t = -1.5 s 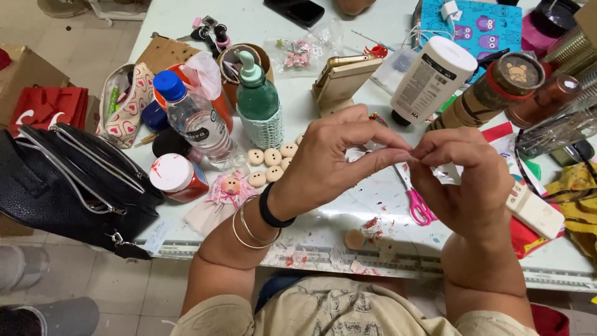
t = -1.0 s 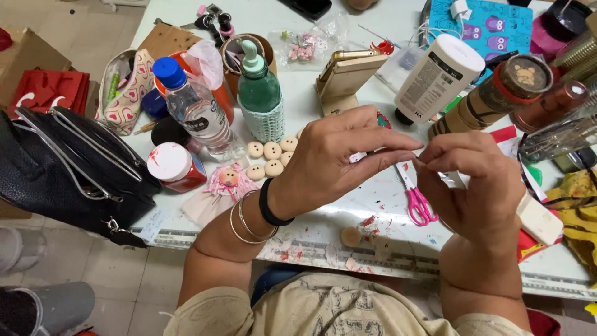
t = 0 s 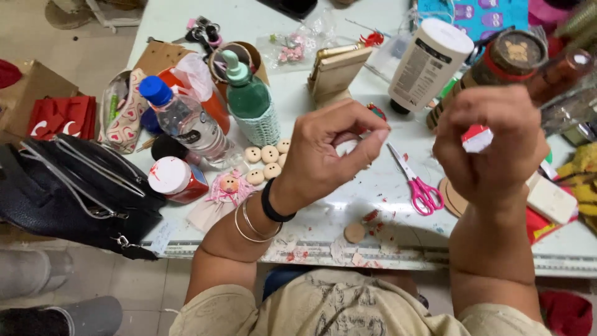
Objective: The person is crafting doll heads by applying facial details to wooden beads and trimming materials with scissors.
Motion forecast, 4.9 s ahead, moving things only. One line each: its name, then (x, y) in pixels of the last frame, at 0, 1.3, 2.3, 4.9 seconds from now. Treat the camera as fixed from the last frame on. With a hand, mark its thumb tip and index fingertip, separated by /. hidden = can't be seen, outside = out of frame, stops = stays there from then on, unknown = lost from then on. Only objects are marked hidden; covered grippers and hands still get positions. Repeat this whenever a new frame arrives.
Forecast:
pink-handled scissors: (416, 184) (414, 176) (403, 168) (408, 168)
sewing needle with black thread: (389, 132) (409, 150) (405, 118) hidden
left hand: (384, 133)/(383, 139) (402, 152)/(408, 143) (395, 121)/(398, 113) unknown
right hand: (446, 112)/(460, 126) (414, 201)/(420, 169) (395, 203)/(387, 157) unknown

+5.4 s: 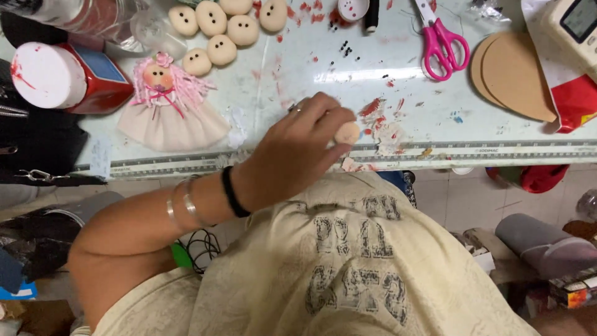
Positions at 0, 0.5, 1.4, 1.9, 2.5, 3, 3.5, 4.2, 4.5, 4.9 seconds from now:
beige round doll head: (347, 133) (339, 121) (351, 58) (347, 60) (349, 52) (355, 52) (351, 55) (358, 82) (355, 78) (356, 84)
left hand: (352, 151)/(352, 125) (339, 129)/(348, 104) (330, 47)/(335, 22) (338, 54)/(343, 32) (340, 59)/(339, 21) (333, 51)/(337, 27) (335, 52)/(337, 27) (329, 60)/(345, 54) (333, 57)/(345, 43) (335, 60)/(349, 50)

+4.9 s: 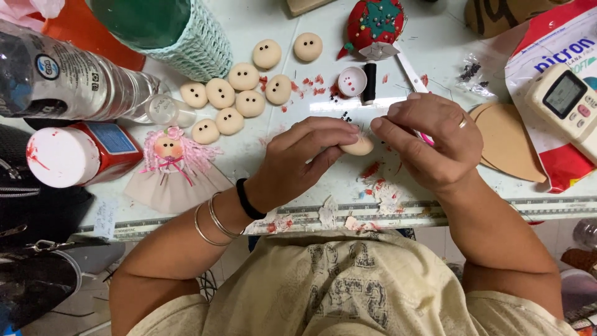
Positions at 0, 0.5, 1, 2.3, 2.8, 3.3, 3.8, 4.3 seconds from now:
beige round doll head: (357, 145) (354, 141) (347, 133) (345, 138) (344, 136) (347, 133) (347, 134) (341, 126)
sewing needle with black thread: (368, 131) (358, 122) hidden hidden hidden hidden hidden hidden
left hand: (340, 143)/(354, 136) (348, 148)/(351, 128) (335, 133)/(346, 118) (334, 138)/(337, 121) (333, 137)/(336, 119) (339, 138)/(345, 116) (339, 137)/(344, 119) (334, 129)/(338, 111)
right hand: (384, 122)/(379, 119) (372, 117)/(363, 119) (358, 124)/(360, 118) (353, 134)/(353, 129) (352, 131)/(351, 127) (358, 122)/(356, 114) (360, 117)/(357, 112) (365, 123)/(374, 76)

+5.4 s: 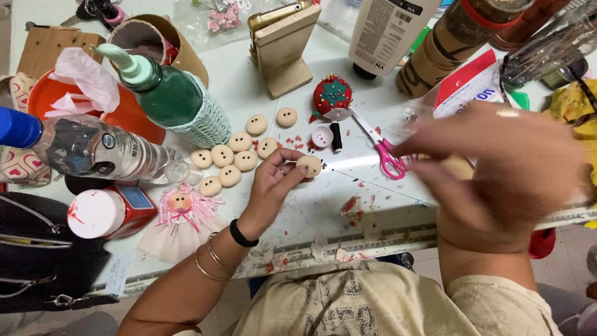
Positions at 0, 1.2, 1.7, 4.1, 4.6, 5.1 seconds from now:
beige round doll head: (309, 166) (301, 171) (300, 172) (289, 181) (287, 182) (296, 181)
sewing needle with black thread: (390, 155) (302, 161) (310, 155) hidden hidden hidden
left hand: (305, 168)/(304, 159) (305, 177)/(297, 166) (302, 176)/(294, 167) (297, 196)/(293, 201) (296, 194)/(289, 200) (300, 191)/(289, 198)
right hand: (420, 158)/(401, 148) (319, 170)/(306, 163) (324, 151)/(325, 151) unknown

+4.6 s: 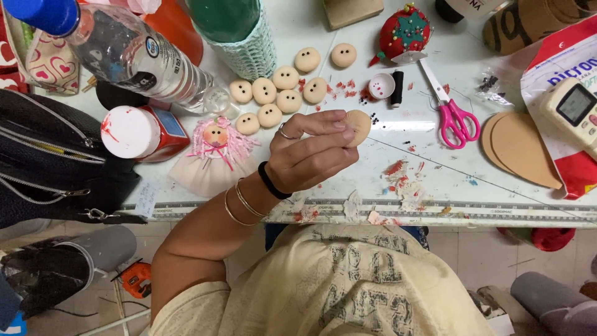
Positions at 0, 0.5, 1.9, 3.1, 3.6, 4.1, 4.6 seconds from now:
beige round doll head: (355, 128) (364, 129) (388, 143) (388, 143) (383, 134) (368, 119) (368, 120)
sewing needle with black thread: hidden hidden (402, 139) (405, 124) (412, 138) (381, 138) (379, 154)
left hand: (361, 144)/(355, 150) (364, 142)/(354, 147) (381, 145)/(386, 139) (381, 147)/(384, 140) (378, 137)/(380, 126) (366, 128)/(364, 121) (362, 124)/(364, 127)

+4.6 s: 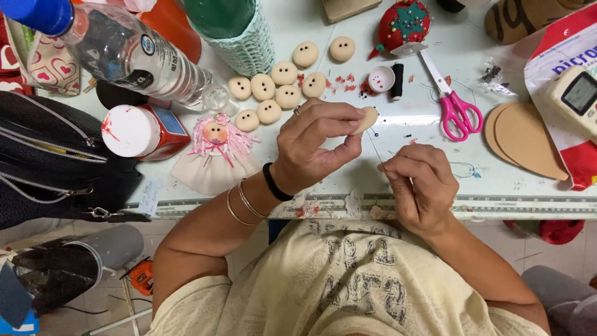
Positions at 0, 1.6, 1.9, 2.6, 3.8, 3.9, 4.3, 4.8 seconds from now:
beige round doll head: (364, 119) (248, 77) (287, 114) (340, 139) (334, 135) stops
sewing needle with black thread: (377, 153) hidden hidden hidden (359, 100) (367, 90) (365, 104) (367, 104)
left hand: (358, 124)/(359, 127) (239, 80)/(231, 64) (285, 91)/(294, 104) (348, 111)/(353, 113) (351, 105)/(360, 106) (349, 103)/(358, 105) (351, 106)/(358, 108) (352, 108)/(359, 108)

